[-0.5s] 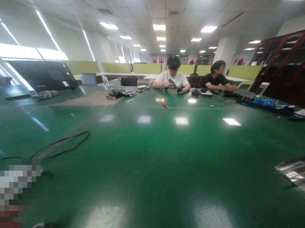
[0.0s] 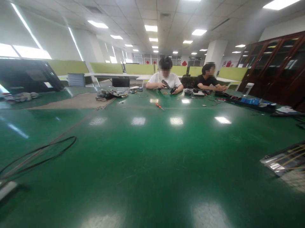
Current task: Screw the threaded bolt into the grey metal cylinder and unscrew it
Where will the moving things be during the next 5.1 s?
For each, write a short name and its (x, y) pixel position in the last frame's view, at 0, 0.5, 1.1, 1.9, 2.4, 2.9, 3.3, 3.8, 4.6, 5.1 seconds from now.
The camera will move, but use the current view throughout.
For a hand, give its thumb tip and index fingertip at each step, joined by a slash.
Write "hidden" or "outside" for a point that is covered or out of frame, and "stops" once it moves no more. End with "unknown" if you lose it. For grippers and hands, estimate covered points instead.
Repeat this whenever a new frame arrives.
grey metal cylinder with threaded shaft: hidden (123, 184) (156, 185) (156, 185) (157, 184) (156, 184) (156, 184) (156, 184) stops

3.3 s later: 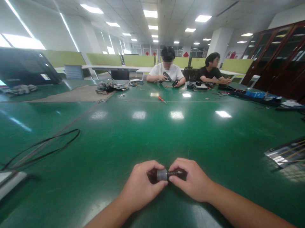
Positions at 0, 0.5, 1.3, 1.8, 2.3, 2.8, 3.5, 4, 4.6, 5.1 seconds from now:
grey metal cylinder with threaded shaft: (163, 175) (162, 174) (161, 174) (161, 173) (160, 173) (160, 172) (159, 171) (158, 170) stops
small dark threaded fastener: (170, 174) (170, 173) (170, 172) (171, 172) (171, 171) (171, 171) (172, 171) stops
left hand: (164, 182)/(164, 175) (164, 182)/(164, 175) (162, 180)/(163, 172) (162, 180)/(163, 172) (162, 179)/(162, 172) (161, 178)/(161, 170) (160, 178)/(161, 170) (160, 177)/(161, 169) stops
right hand: (172, 179)/(170, 176) (172, 178)/(170, 176) (172, 178)/(170, 177) (172, 176)/(171, 175) (173, 176)/(171, 175) (173, 175)/(171, 173) (174, 175)/(172, 173) (174, 174)/(172, 173) stops

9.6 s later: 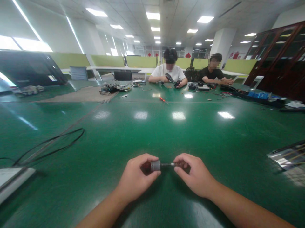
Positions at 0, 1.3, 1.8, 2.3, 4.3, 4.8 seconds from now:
grey metal cylinder with threaded shaft: (156, 165) (115, 156) (88, 181) outside hidden (125, 167)
small dark threaded fastener: (175, 164) (179, 159) (177, 162) (170, 197) hidden hidden
left hand: (158, 172)/(159, 164) (120, 163)/(117, 153) unknown
right hand: (177, 169)/(175, 167) (179, 164)/(177, 161) (179, 166)/(175, 163) (175, 210)/(166, 197) (169, 206)/(163, 196) (172, 183)/(169, 174)

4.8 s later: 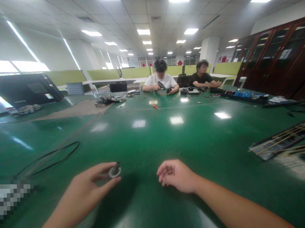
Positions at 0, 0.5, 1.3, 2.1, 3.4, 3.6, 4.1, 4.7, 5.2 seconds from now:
grey metal cylinder with threaded shaft: (115, 172) (152, 171) stops
left hand: (128, 175)/(127, 164) (155, 179)/(157, 169) (158, 180)/(160, 172) (157, 179)/(159, 172) (156, 178)/(158, 170) stops
right hand: (162, 184)/(159, 176) (167, 179)/(160, 161) (166, 178)/(160, 173) (163, 176)/(161, 176) (161, 176)/(162, 176) stops

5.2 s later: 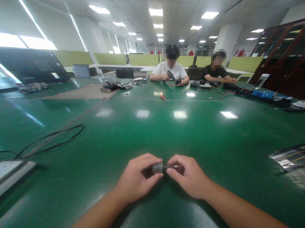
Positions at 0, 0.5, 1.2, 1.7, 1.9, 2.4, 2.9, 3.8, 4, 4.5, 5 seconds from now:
grey metal cylinder with threaded shaft: (158, 168) (158, 167) (157, 166) (157, 166) (156, 165) (156, 165) (155, 164) (154, 162) stops
small dark threaded fastener: (168, 167) (168, 167) (169, 165) (170, 165) (170, 165) (170, 163) (171, 163) (172, 162) stops
left hand: (160, 173)/(163, 165) (160, 173)/(163, 165) (160, 172)/(163, 164) (159, 172)/(162, 163) (159, 171)/(162, 162) (159, 169)/(161, 161) (158, 169)/(160, 161) (157, 167)/(159, 159) stops
right hand: (169, 171)/(169, 170) (170, 171)/(169, 170) (170, 170)/(169, 169) (171, 171)/(170, 168) (171, 169)/(170, 168) (172, 168)/(170, 166) (172, 168)/(170, 165) (173, 166)/(171, 164) stops

